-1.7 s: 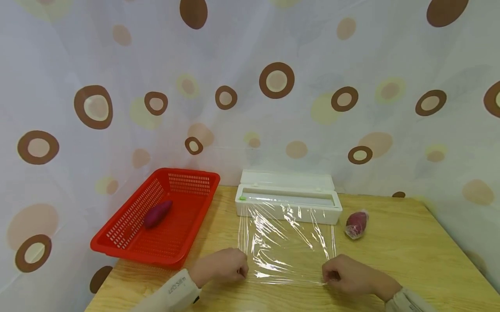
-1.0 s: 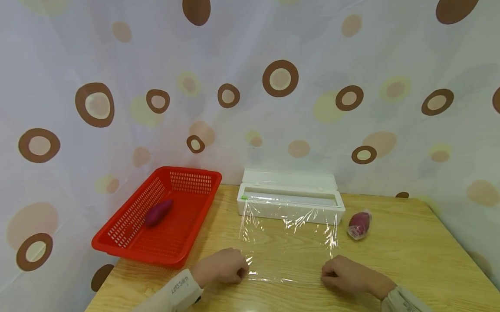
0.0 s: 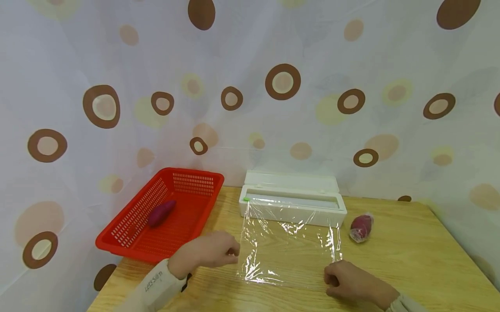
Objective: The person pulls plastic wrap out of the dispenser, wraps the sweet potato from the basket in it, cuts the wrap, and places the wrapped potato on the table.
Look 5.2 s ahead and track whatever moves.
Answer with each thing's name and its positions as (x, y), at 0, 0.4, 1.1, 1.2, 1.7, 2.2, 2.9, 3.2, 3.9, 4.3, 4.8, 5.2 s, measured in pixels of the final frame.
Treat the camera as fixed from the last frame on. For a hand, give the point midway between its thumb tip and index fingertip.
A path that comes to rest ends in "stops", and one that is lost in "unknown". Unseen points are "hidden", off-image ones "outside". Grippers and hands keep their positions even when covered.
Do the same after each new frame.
purple sweet potato: (162, 212) hidden hidden hidden (169, 205) (176, 208) (202, 188) (240, 214) (295, 261) (296, 267) (289, 262) (289, 262)
left hand: (241, 256) (214, 206) (188, 199) (186, 201) (184, 204) (189, 208) (215, 189) (251, 213) (294, 256) (295, 261) (275, 221) (251, 201)
right hand: (329, 282) (329, 282) (329, 282) (330, 282) (329, 282) (330, 282) (327, 281) (327, 280) (327, 280) (327, 280) (326, 266) (309, 239)

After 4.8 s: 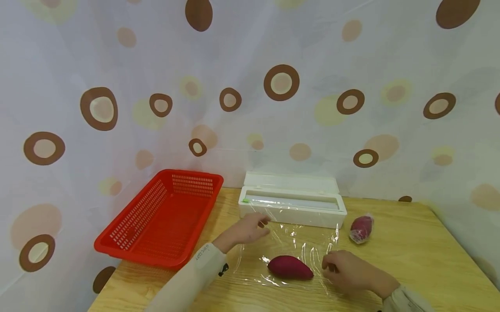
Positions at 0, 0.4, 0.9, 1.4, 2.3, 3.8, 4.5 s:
clear plastic wrap sheet: (288, 248) (288, 248) (288, 248) (288, 248) (279, 243) (261, 242) (261, 243)
left hand: (275, 223) (251, 202) (250, 197) (251, 195) (257, 200) stops
right hand: (326, 268) (309, 240) (277, 208) (278, 208) (287, 203) (251, 195) (251, 197)

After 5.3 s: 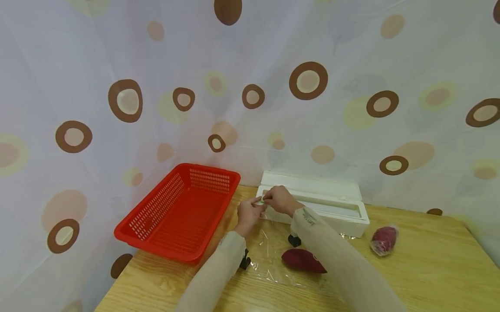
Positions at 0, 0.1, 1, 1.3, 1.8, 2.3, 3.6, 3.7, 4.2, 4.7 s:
clear plastic wrap sheet: (281, 247) (281, 247) (291, 244) (293, 244) (294, 244) (297, 244) (304, 245) (304, 246) (300, 249) (300, 250)
green slide cutter: (264, 200) (264, 200) (285, 204) (285, 204) (285, 204) (298, 206) (364, 217) stops
left hand: (270, 198) (270, 199) (272, 201) (275, 200) (279, 206) (279, 206) (280, 207) (280, 206) stops
right hand: (269, 199) (270, 199) (287, 203) (287, 203) (287, 203) (302, 206) (368, 219) (369, 218) (369, 217) (341, 238)

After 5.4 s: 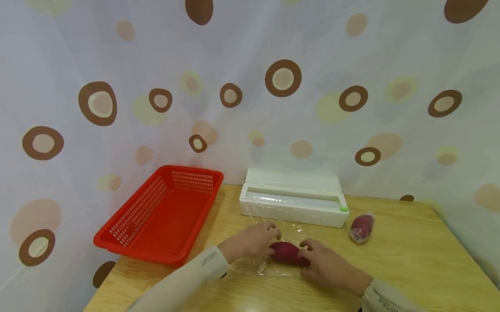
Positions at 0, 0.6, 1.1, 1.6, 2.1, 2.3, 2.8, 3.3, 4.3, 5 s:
purple sweet potato: (288, 254) (290, 255) (290, 252) (291, 252) (289, 250) (288, 249) (286, 247) (287, 242) stops
left hand: (282, 241) (283, 270) (289, 258) (286, 249) (286, 240) (287, 239) (287, 238) stops
right hand: (302, 260) (305, 269) (305, 260) (305, 251) (304, 245) (301, 243) (296, 249) (295, 239) (298, 233) (299, 234)

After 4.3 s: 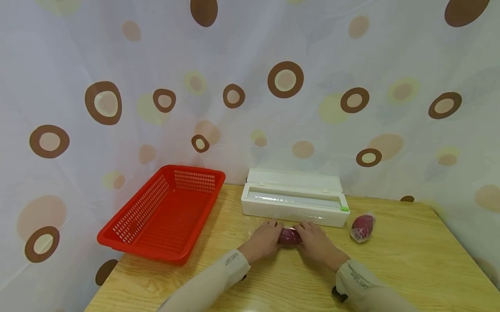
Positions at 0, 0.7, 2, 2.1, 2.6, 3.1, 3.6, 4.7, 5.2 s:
right hand: (299, 232) (300, 234) (299, 230) (300, 229) (298, 233) (302, 229) (302, 227) (303, 222) (304, 219)

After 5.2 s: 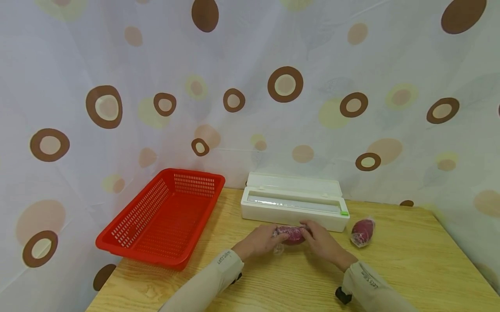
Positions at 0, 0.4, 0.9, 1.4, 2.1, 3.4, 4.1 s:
purple sweet potato: (291, 235) (291, 235) (290, 233) (290, 230) (290, 227) (286, 237) (277, 239)
clear plastic wrap sheet: (289, 235) (289, 236) (290, 233) (290, 230) (290, 227) (286, 237) (277, 239)
left hand: (290, 231) (289, 225) (292, 232) (287, 222) (286, 222) (285, 231) (274, 232)
right hand: (304, 222) (301, 224) (304, 222) (307, 224) (306, 220) (297, 233) (286, 238)

